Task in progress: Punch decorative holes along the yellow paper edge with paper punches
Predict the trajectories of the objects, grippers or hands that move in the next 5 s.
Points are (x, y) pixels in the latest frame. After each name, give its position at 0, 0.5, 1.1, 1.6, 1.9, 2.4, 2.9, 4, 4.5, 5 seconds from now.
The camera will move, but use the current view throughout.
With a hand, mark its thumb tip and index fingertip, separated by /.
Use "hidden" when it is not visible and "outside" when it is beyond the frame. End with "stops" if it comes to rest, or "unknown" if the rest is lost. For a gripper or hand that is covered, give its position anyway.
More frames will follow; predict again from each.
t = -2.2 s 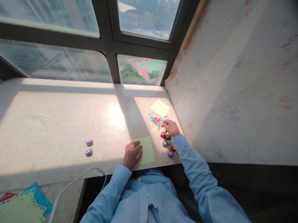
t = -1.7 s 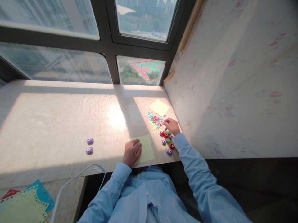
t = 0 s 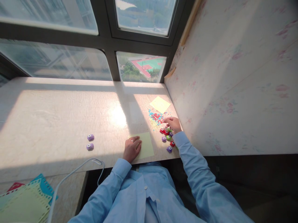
red paper punch: (162, 131) (162, 131) (165, 131) (174, 131) (155, 138) (153, 141) (153, 140) (152, 141) stops
pale yellow paper sheet: (142, 146) (142, 146) (142, 146) (139, 149) (139, 152) stops
left hand: (140, 143)/(141, 142) (140, 143)/(141, 142) (140, 144)/(141, 143) (143, 150)/(140, 142) (146, 153)/(144, 142) (149, 149)/(145, 140) (148, 147)/(145, 139) stops
right hand: (165, 119)/(165, 121) (163, 128)/(163, 127) (163, 132)/(164, 130) (176, 131)/(172, 130) (156, 139)/(156, 136) (155, 143)/(153, 138) (155, 141)/(151, 139) stops

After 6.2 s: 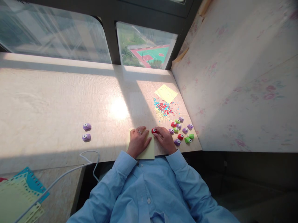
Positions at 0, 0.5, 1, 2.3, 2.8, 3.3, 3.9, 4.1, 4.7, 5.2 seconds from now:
red paper punch: (154, 131) (154, 131) (153, 131) (154, 131) (153, 131) (153, 131) (150, 121) stops
pale yellow paper sheet: (142, 144) (141, 145) (141, 145) (142, 144) (140, 143) (142, 142) (140, 134) stops
left hand: (150, 137)/(149, 132) (150, 138)/(149, 131) (146, 138)/(145, 131) (147, 137)/(144, 130) (143, 147)/(141, 135) (141, 141)/(140, 131) (138, 133)/(138, 125) stops
right hand: (155, 133)/(153, 129) (155, 133)/(154, 128) (155, 132)/(154, 129) (155, 133)/(156, 128) (156, 132)/(154, 130) (155, 133)/(153, 129) (152, 123)/(150, 120) stops

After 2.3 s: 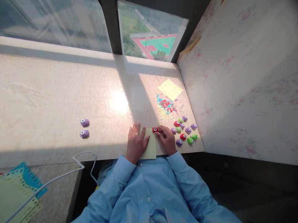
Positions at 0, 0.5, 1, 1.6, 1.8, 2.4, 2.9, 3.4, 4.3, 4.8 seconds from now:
red paper punch: (155, 130) (155, 130) (155, 129) (152, 119) stops
pale yellow paper sheet: (142, 143) (140, 142) (142, 141) (140, 133) stops
left hand: (148, 136)/(145, 128) (143, 146)/(142, 133) (141, 140)/(141, 129) (138, 131)/(138, 122) (138, 131)/(138, 122) (138, 131)/(139, 122) (138, 131)/(139, 122) (139, 131)/(139, 122) (140, 132)/(138, 119) (139, 130)/(138, 120)
right hand: (157, 132)/(157, 127) (158, 132)/(155, 128) (157, 132)/(155, 128) (154, 121)/(152, 118) (155, 123)/(152, 119) (155, 122)/(153, 120) (155, 121)/(152, 119) (155, 121)/(152, 120) (156, 121)/(155, 119) (153, 116)/(155, 116)

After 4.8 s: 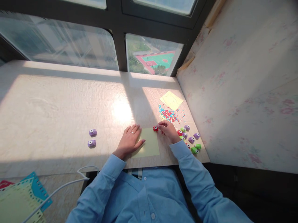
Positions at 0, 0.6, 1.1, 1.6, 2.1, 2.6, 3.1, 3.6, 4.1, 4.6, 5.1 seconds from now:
red paper punch: (156, 129) (156, 128) (156, 128) (155, 129) (155, 128) (158, 127) (162, 126) (162, 131) (146, 137) (140, 140) (125, 132)
left hand: (143, 139)/(142, 129) (144, 140)/(141, 129) (144, 140)/(141, 129) (144, 140)/(142, 129) (144, 140)/(142, 129) (144, 140)/(142, 129) (144, 140)/(142, 129) (142, 138)/(142, 128) (149, 142)/(146, 134) (144, 142)/(141, 135) (125, 134)/(125, 131)
right hand: (157, 125)/(159, 125) (155, 127)/(159, 126) (154, 127)/(160, 126) (154, 128)/(161, 126) (154, 128)/(158, 125) (158, 127)/(156, 127) (163, 125)/(161, 125) (164, 130)/(163, 130) (148, 134)/(149, 135) (145, 141)/(143, 139) (156, 134)/(155, 130)

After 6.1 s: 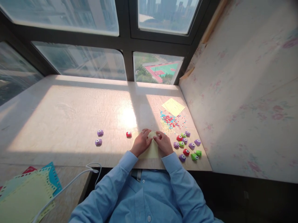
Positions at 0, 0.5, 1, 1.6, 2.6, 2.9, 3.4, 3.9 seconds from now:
left hand: (150, 138)/(152, 132) (152, 134)/(154, 132) (150, 134)/(153, 133) (151, 135)/(153, 136) (151, 134)/(150, 138) stops

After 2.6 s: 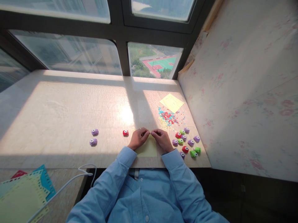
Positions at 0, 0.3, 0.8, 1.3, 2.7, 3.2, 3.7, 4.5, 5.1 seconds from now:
left hand: (149, 132)/(148, 136) (149, 132)/(148, 135) (149, 133)/(148, 135) (149, 131)/(148, 134) (150, 141)/(151, 140) (150, 141)/(151, 140) (141, 137)/(144, 137) (128, 134)/(130, 131) (129, 134)/(130, 131)
right hand: (151, 132)/(151, 135) (151, 132)/(151, 135) (151, 132)/(151, 135) (155, 130)/(156, 132) (156, 133)/(157, 129) (152, 133)/(153, 133) (154, 130)/(154, 133) (154, 128)/(153, 130) (154, 128)/(153, 130)

